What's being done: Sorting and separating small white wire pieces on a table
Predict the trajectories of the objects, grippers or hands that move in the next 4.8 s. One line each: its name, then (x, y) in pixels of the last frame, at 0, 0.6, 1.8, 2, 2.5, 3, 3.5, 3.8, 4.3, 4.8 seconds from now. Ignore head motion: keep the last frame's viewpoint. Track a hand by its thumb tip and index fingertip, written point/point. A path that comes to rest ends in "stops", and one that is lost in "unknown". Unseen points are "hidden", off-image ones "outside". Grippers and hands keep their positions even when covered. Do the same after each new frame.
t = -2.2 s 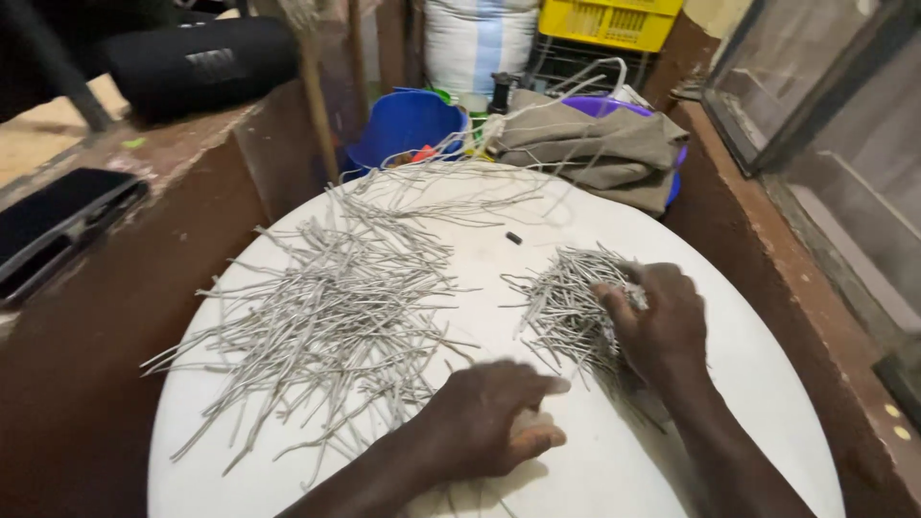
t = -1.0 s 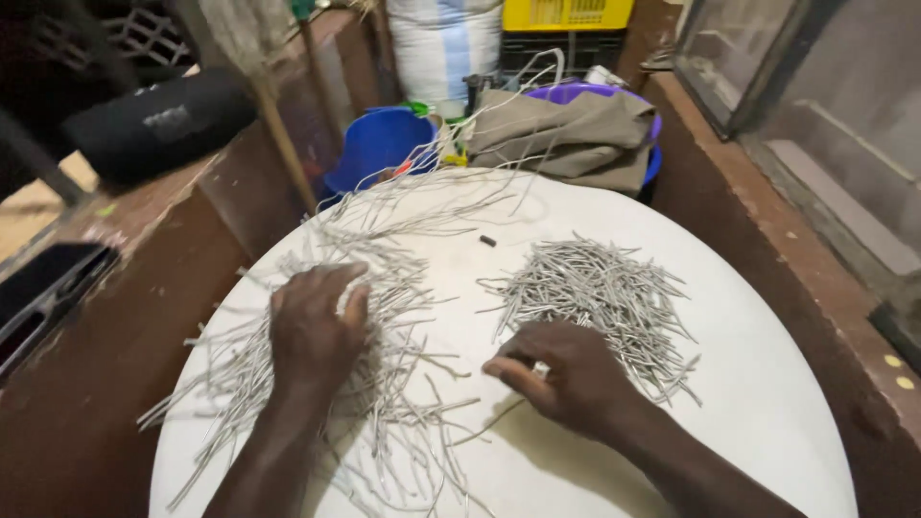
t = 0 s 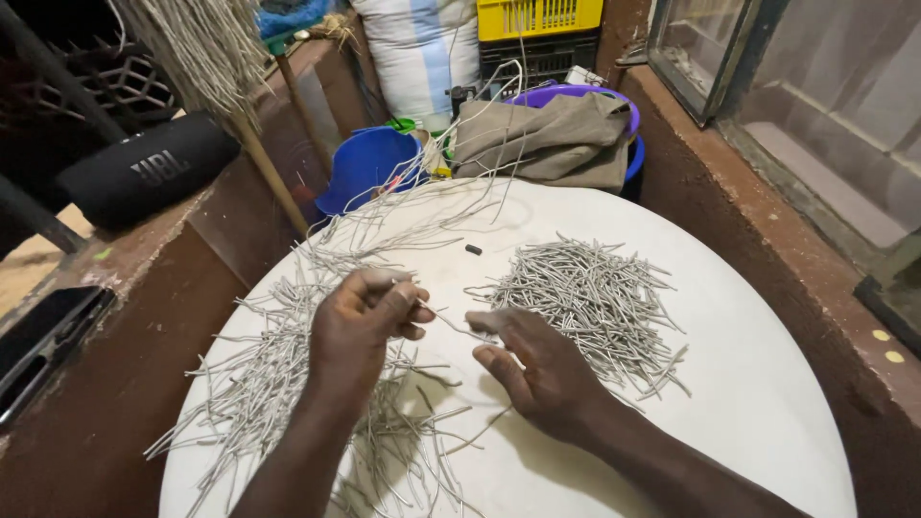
short white wire piece: (452, 325) (475, 343) (461, 350) (465, 341) (481, 359) (467, 348) (505, 365) (472, 353) (498, 361) (488, 384)
left hand: (408, 290)/(409, 284) (459, 348)/(458, 361) (447, 345)/(459, 339) (449, 346)/(468, 330) (472, 372)/(478, 389) (452, 349)/(470, 356) (486, 384)/(499, 367) (454, 354)/(477, 351) (472, 379)/(483, 367) (468, 409)/(466, 403)
right hand: (482, 353)/(470, 320) (496, 345)/(495, 360) (471, 372)/(480, 406) (476, 356)/(481, 395) (494, 353)/(542, 383) (481, 347)/(494, 405) (519, 362)/(571, 384) (482, 357)/(503, 416) (510, 362)/(555, 396) (497, 390)/(555, 398)

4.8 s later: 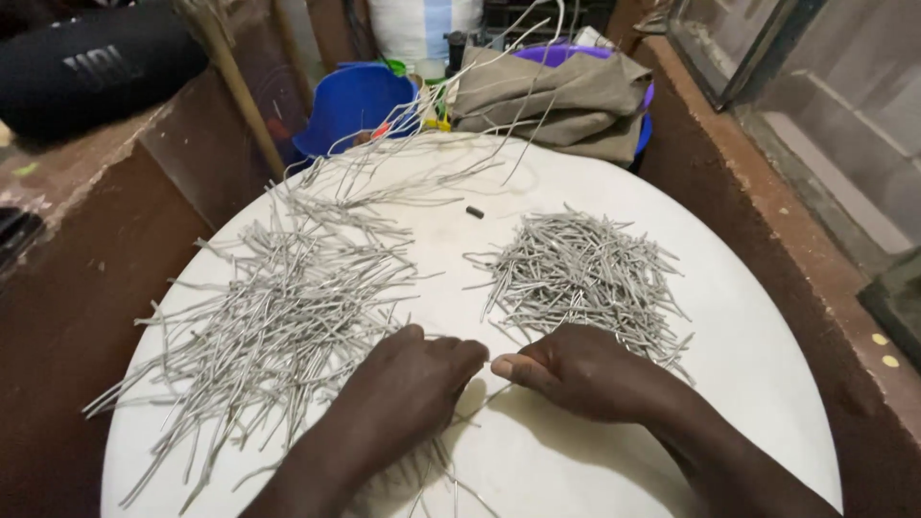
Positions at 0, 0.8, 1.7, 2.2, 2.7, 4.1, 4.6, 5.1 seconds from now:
short white wire piece: (489, 361) (480, 338) hidden hidden hidden hidden hidden hidden
thin white wire piece: hidden hidden hidden hidden (462, 278) (473, 313) (477, 311) (484, 313)
left hand: (466, 386)/(465, 379) (464, 332)/(490, 326) (398, 300)/(396, 283) (396, 238)/(397, 240) (433, 224)/(440, 233) (462, 315)/(463, 318) (462, 310)/(472, 313) (466, 312)/(473, 317)
right hand: (497, 367)/(560, 381) (479, 356)/(494, 397) (569, 270)/(583, 251) (534, 282)/(531, 277) (514, 310)/(503, 283) (486, 336)/(476, 337) (491, 328)/(480, 334) (498, 335)/(482, 334)

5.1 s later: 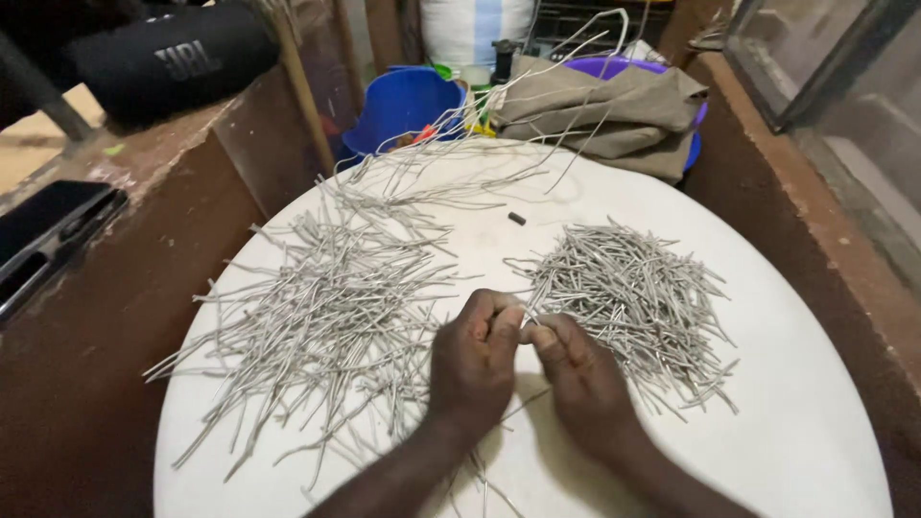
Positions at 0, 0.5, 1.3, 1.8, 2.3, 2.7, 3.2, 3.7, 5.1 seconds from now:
straight white wire piece: (475, 388) (475, 388) (475, 388) (475, 388) (475, 388) (477, 365) (510, 341) (518, 333) (532, 326)
white wire piece with hooked tip: (463, 345) (463, 345) (463, 345) (463, 345) (463, 345) (463, 345) (500, 367) (506, 351) (519, 405)
left hand: (512, 310)/(517, 316) (519, 325)/(525, 325) (507, 314)/(522, 310) (462, 278)/(479, 272) (429, 270)/(437, 260) (440, 277)/(451, 277) (490, 356)/(502, 339) (505, 342)/(507, 334) (505, 336)/(520, 324)
right hand: (541, 336)/(523, 334) (548, 344)/(531, 334) (541, 336)/(520, 337) (626, 263)/(638, 270) (513, 380)/(508, 350) (516, 380)/(507, 360) (531, 354)/(531, 341) (536, 344)/(531, 333) (549, 341)/(539, 322)

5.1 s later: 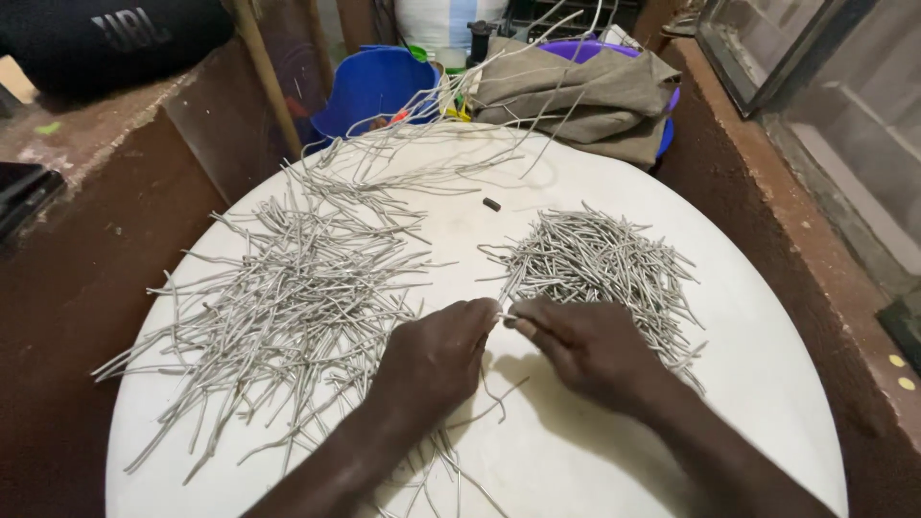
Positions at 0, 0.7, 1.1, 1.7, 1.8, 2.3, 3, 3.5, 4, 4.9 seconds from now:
straight white wire piece: (505, 317) (514, 332) (499, 313) (497, 311) (497, 310) (495, 309) (510, 325) (509, 308) (503, 312) (514, 343)
left hand: (478, 327)/(493, 315) (489, 348)/(508, 328) (485, 318)/(506, 292) (481, 316)/(495, 283) (494, 334)/(490, 341) (481, 317)/(481, 292) (475, 343)/(500, 299) (476, 349)/(495, 292) (506, 347)/(489, 295) (511, 354)/(502, 335)
right hand: (522, 332)/(513, 312) (535, 353)/(515, 327) (506, 334)/(494, 332) (504, 332)/(485, 341) (514, 347)/(497, 332) (517, 328)/(508, 321) (543, 338)/(523, 322) (520, 332)/(508, 325) (509, 327)/(494, 350) (530, 350)/(528, 363)

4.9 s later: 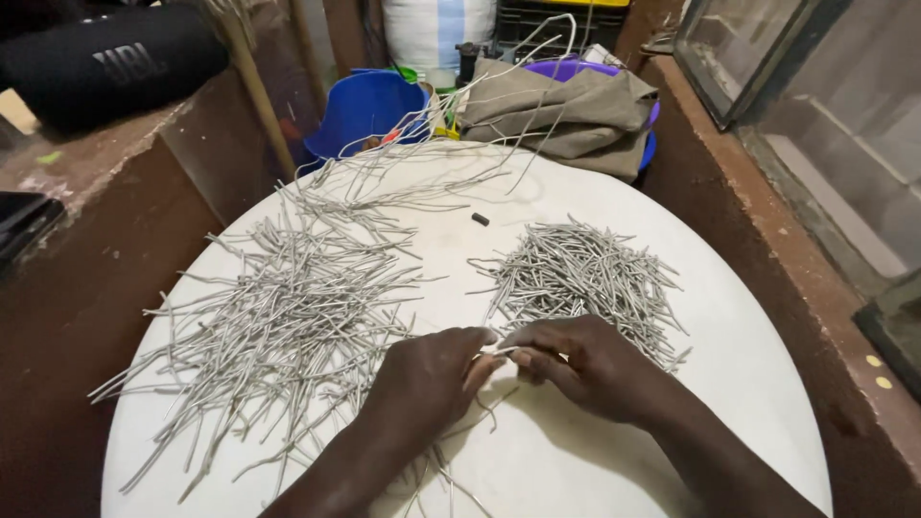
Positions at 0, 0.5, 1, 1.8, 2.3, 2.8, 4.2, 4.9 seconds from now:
long curved white wire piece: (489, 410) (489, 410) (489, 410) (484, 390) (485, 346) (482, 334) (481, 342) (498, 356)
left hand: (499, 361)/(491, 343) (498, 348)/(477, 355) (462, 338)/(465, 318) (470, 379)/(460, 388) (465, 352)/(464, 354) (466, 333)/(457, 348) (462, 363)/(477, 332) (464, 372)/(491, 358)
right hand: (516, 356)/(515, 369) (529, 348)/(495, 342) (589, 268)/(583, 256) (501, 395)/(509, 402) (508, 360)/(506, 360) (501, 347)/(476, 359) (485, 376)/(505, 396) (513, 373)/(507, 370)

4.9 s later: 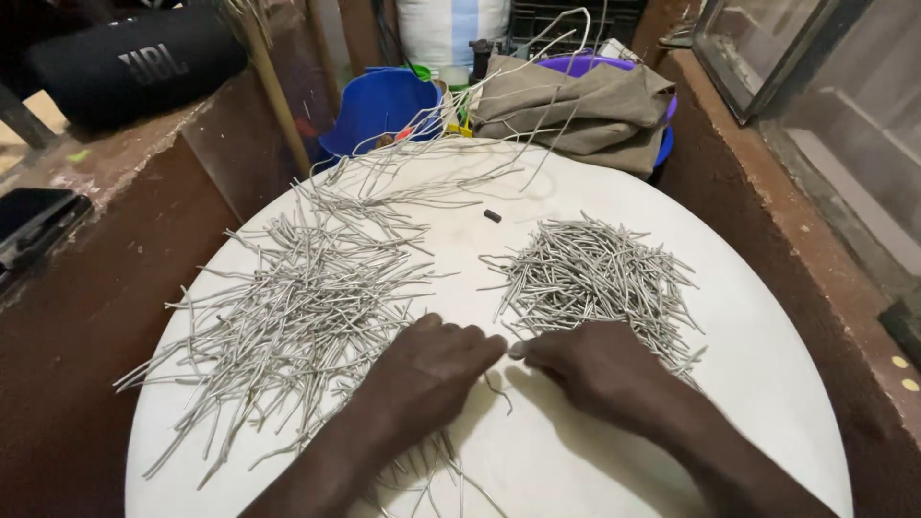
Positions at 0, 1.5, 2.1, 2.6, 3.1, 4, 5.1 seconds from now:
long curved white wire piece: (508, 351) (495, 328) (507, 334) (514, 349) (492, 334) (482, 330) (506, 358)
left hand: (474, 366)/(501, 352) (470, 329)/(475, 322) (496, 335)/(500, 333) (478, 353)/(485, 358) (461, 333)/(464, 332) (484, 317)/(483, 321) (480, 367)/(496, 352)
right hand: (523, 368)/(517, 364) (515, 344)/(520, 358) (520, 353)/(528, 373) (542, 362)/(560, 375) (510, 358)/(529, 382) (487, 376)/(490, 379) (525, 371)/(517, 378)

